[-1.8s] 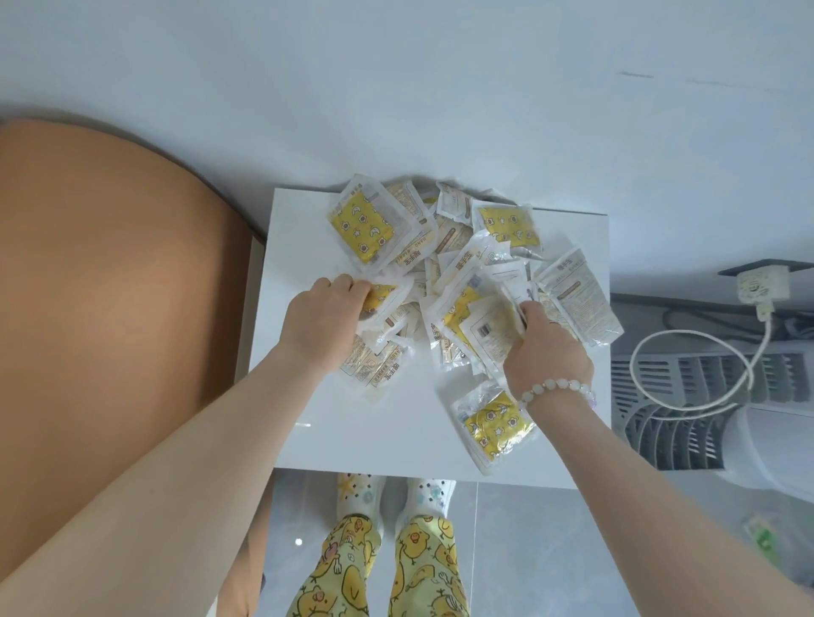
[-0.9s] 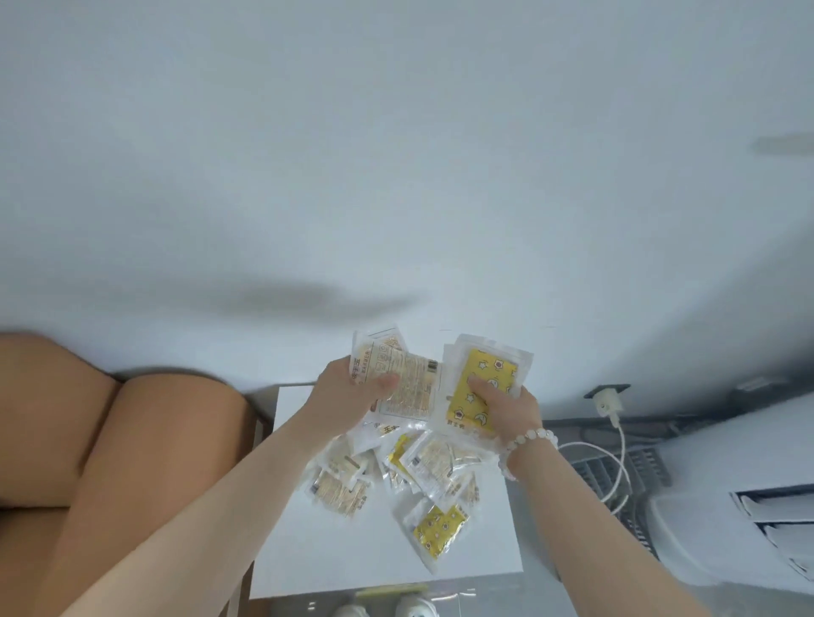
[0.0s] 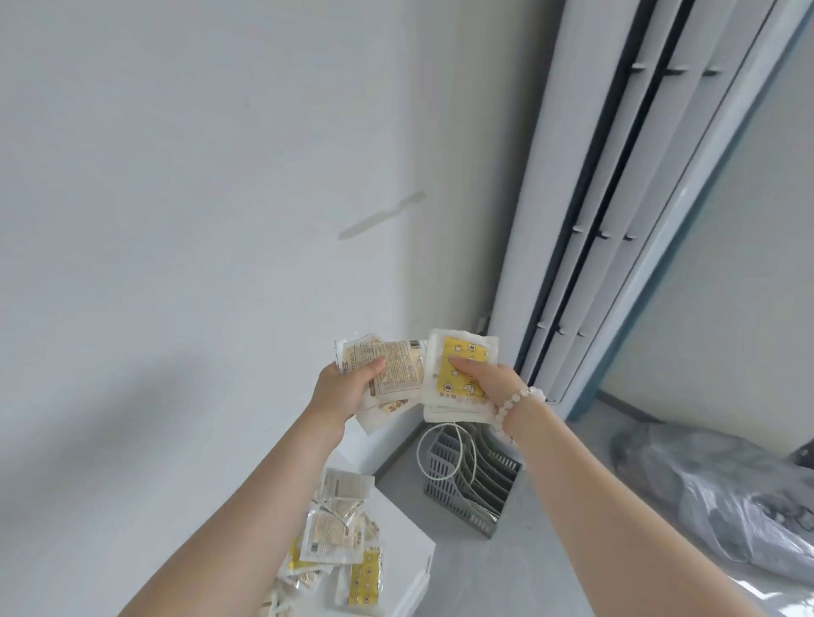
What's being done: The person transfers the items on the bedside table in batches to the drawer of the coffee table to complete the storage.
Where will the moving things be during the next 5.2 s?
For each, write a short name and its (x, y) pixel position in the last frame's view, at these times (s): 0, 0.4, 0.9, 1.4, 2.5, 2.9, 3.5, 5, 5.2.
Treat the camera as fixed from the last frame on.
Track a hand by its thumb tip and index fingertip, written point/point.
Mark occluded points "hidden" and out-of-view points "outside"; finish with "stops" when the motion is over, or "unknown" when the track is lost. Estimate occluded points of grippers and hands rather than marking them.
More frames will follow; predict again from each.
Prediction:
bunch of mask packets, printed white backs: (380, 377) (517, 431) outside hidden hidden hidden hidden hidden hidden
bunch of yellow mask packets: (460, 373) (615, 460) outside hidden hidden hidden hidden hidden hidden
left hand: (385, 360)/(383, 360) (526, 414)/(530, 411) outside unknown
right hand: (445, 361)/(451, 369) (597, 438)/(599, 445) outside unknown

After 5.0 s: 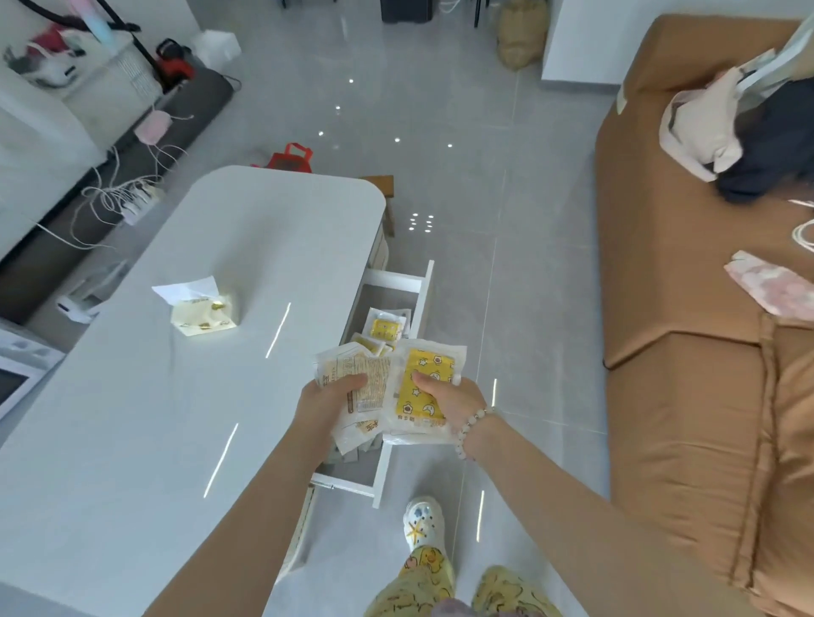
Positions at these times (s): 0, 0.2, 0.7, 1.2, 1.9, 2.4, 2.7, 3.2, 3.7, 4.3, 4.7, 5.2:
bunch of mask packets, printed white backs: (355, 391) (360, 371) (349, 356) (345, 375) (353, 375) (351, 370) (351, 370) hidden hidden hidden hidden hidden
bunch of yellow mask packets: (425, 389) (421, 369) (398, 352) (372, 354) (369, 355) (370, 351) (370, 351) hidden hidden hidden hidden hidden
left hand: (364, 379)/(361, 372) (369, 372)/(366, 367) (365, 372)/(359, 373) (358, 368)/(356, 391) (357, 376)/(344, 390) (364, 379)/(341, 384) (354, 342)/(359, 349) (174, 247)/(171, 250) outside unknown
right hand: (410, 373)/(415, 379) (407, 361)/(411, 369) (382, 350)/(402, 363) (364, 359)/(378, 349) (368, 361)/(377, 342) (377, 354)/(382, 350) (368, 324)/(371, 323) (203, 209)/(207, 215) outside unknown

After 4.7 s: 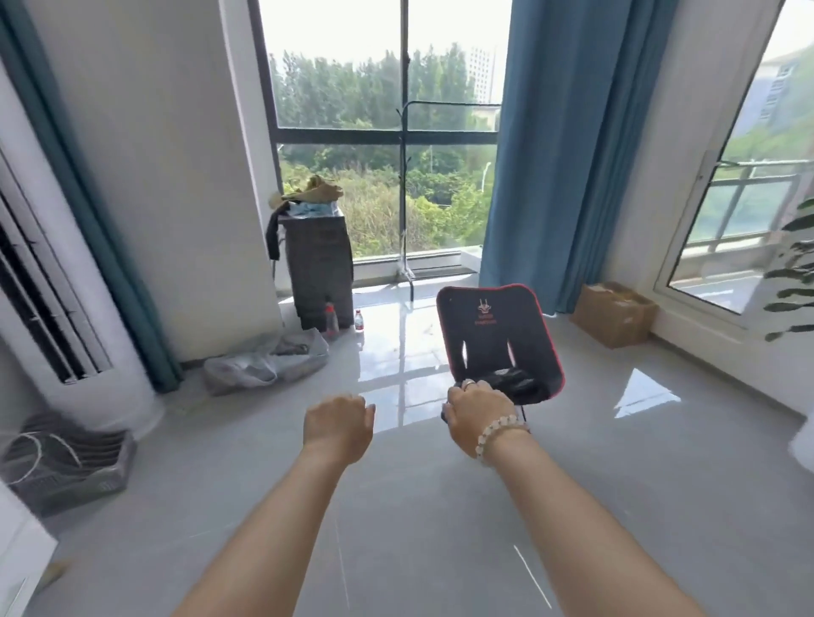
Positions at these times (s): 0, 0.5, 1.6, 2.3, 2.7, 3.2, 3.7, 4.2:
left hand: (369, 398)/(358, 409) (254, 360)/(244, 375) outside outside outside outside outside outside
right hand: (444, 395)/(452, 388) (314, 339)/(321, 338) (56, 329)/(63, 336) outside outside outside outside outside

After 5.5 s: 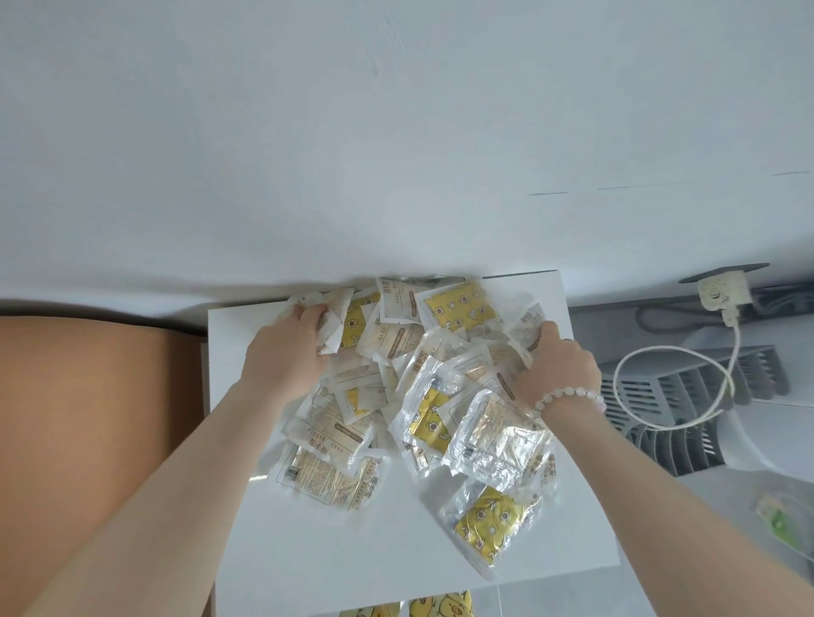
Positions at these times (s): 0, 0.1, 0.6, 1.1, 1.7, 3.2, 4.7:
bunch of yellow and white mask packets: (323, 318) (321, 319) (303, 322) (384, 217) hidden hidden hidden
bunch of yellow mask packets: (525, 333) (524, 335) (555, 339) (645, 300) hidden hidden hidden
left hand: (335, 345)/(326, 305) (324, 340)/(324, 305) (293, 323)/(274, 350) (376, 197)/(383, 225) unknown
right hand: (508, 345)/(545, 332) (523, 342)/(545, 329) (555, 337)/(555, 347) (646, 222)/(641, 252) unknown

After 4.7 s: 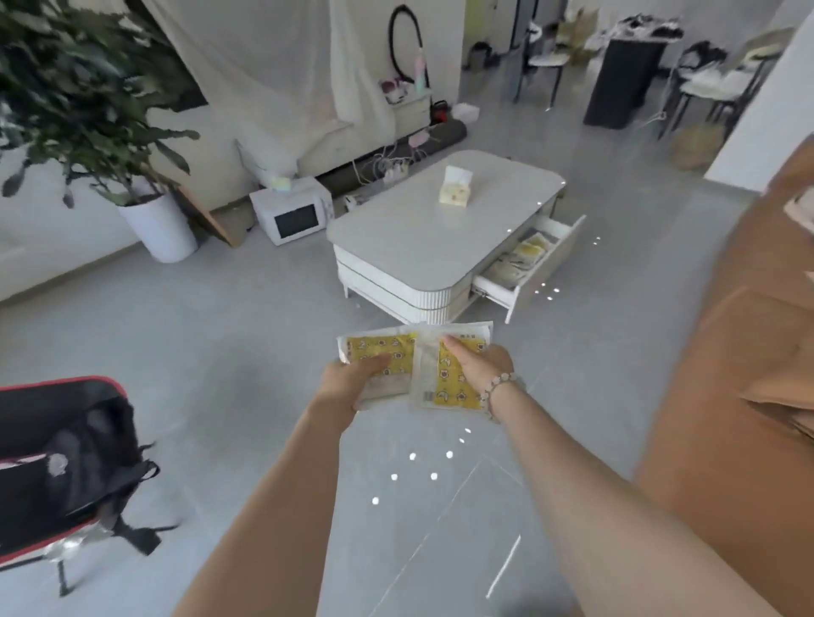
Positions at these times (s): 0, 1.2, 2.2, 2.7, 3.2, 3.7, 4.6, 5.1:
bunch of yellow and white mask packets: (379, 361) (573, 235) (619, 167) (628, 149) (603, 140) (565, 150) (542, 230) (533, 245)
bunch of yellow mask packets: (452, 369) (626, 248) (655, 173) (668, 146) (640, 139) (594, 143) (558, 225) (544, 240)
left hand: (390, 361)/(385, 360) (578, 237)/(574, 237) (623, 169)/(620, 171) (633, 150)/(624, 156) (605, 143)/(601, 145) (568, 152)/(564, 157) (545, 226)/(541, 240) (536, 245)/(528, 252)
right hand: (444, 332)/(456, 364) (617, 236)/(614, 251) (653, 170)/(650, 181) (659, 145)/(657, 154) (629, 128)/(620, 156) (586, 133)/(584, 160) (550, 221)/(559, 231) (541, 246)/(543, 244)

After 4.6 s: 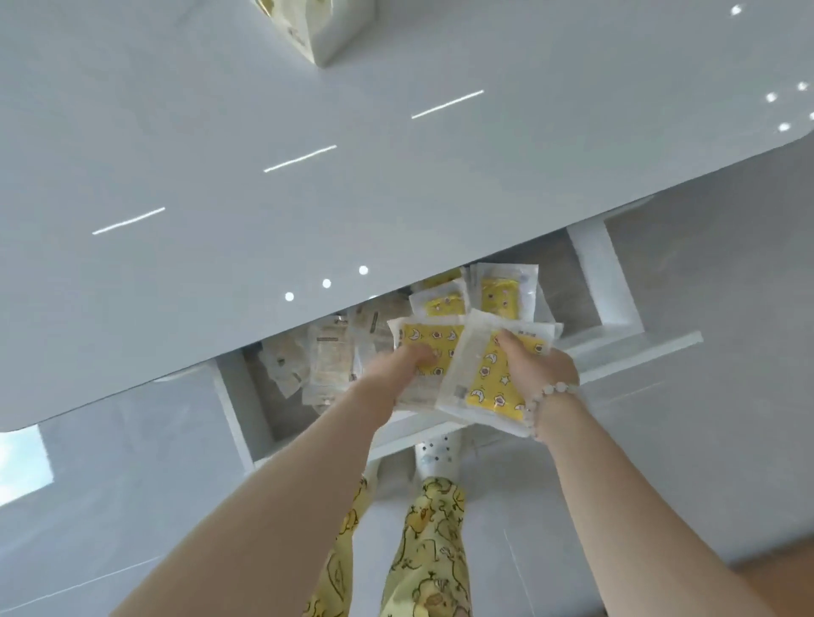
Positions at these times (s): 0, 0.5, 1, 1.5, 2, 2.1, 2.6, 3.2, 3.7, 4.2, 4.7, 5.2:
bunch of yellow and white mask packets: (430, 356) (461, 302) (471, 305) (471, 305) hidden hidden hidden hidden hidden hidden hidden hidden
bunch of yellow mask packets: (500, 371) (501, 308) (511, 313) (538, 310) hidden hidden hidden hidden hidden hidden hidden hidden
left hand: (444, 358)/(434, 358) (470, 306)/(448, 302) (479, 308)/(439, 280) (475, 279)/(462, 250) unknown
right hand: (502, 325)/(512, 361) (490, 309)/(501, 307) (508, 317)/(543, 310) (560, 252)/(586, 216) unknown

